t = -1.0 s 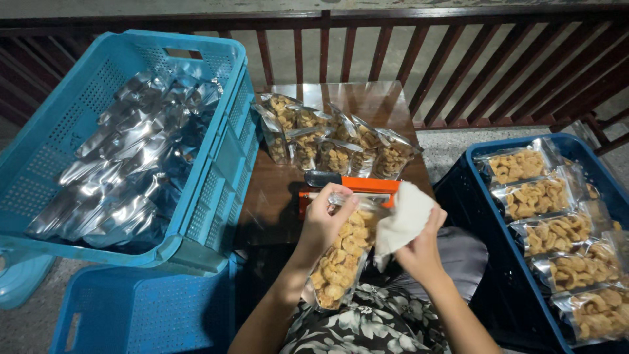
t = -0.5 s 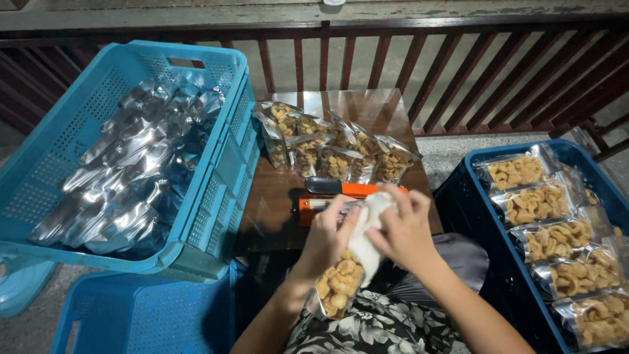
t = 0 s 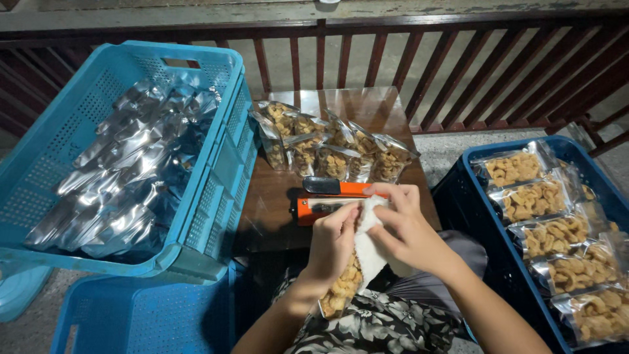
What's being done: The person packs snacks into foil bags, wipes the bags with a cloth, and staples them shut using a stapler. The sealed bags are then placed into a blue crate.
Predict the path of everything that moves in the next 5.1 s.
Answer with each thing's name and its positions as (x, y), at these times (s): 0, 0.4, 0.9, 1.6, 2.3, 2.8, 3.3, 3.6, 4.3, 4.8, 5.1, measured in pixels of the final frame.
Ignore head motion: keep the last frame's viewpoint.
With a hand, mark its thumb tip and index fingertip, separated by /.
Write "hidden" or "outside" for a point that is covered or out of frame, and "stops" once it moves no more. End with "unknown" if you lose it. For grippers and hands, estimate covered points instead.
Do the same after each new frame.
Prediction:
clear-front foil snack bag: (346, 267) (349, 268) (348, 257) (354, 266) (351, 251) (366, 224) (364, 214) (389, 233) (382, 218) (372, 193) (354, 184)
white cloth: (371, 239) (379, 245) (397, 241) (387, 253) (389, 253) (393, 232) (383, 225) (399, 200) (401, 202) (395, 218) (383, 224)
left hand: (355, 208)/(362, 200) (364, 213)/(373, 204) (344, 205)/(355, 207) (370, 221)/(370, 222) (350, 204)/(352, 207) (344, 161)/(355, 167) (367, 194)/(356, 173) (377, 237)/(389, 201) (374, 231)/(393, 200) (348, 214)/(391, 211) (335, 192)/(366, 202)
right hand: (372, 231)/(370, 220) (381, 235)/(383, 225) (409, 235)/(397, 219) (392, 241)/(392, 215) (396, 243)/(404, 221) (387, 233)/(378, 219) (368, 245)/(369, 222) (369, 229)/(403, 171) (373, 223)/(398, 180) (377, 236)/(397, 204) (368, 248)/(391, 213)

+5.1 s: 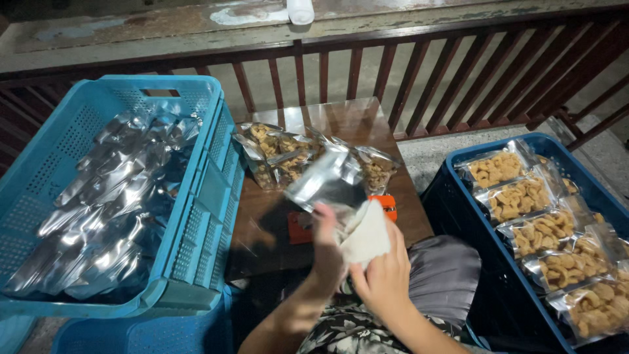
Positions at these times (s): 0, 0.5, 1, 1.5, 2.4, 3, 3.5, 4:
clear-front foil snack bag: (334, 197) (332, 206) (391, 190) (373, 165) stops
white cloth: (366, 234) (401, 233) (439, 197) (400, 163) (397, 177) (407, 218) (318, 217) (305, 224)
left hand: (316, 207)/(348, 213) (289, 185)/(311, 177) (400, 196)/(400, 162) (391, 179)/(385, 137) (339, 153)/(342, 160) (344, 159)/(339, 155) (299, 209)/(297, 210) (282, 210)/(279, 215)
right hand: (353, 259)/(372, 223) (397, 241)/(397, 229) (439, 209)/(430, 195) (398, 166)/(400, 147) (404, 172)/(399, 168) (434, 209)/(409, 199) (361, 185)/(327, 185) (334, 187)/(323, 187)

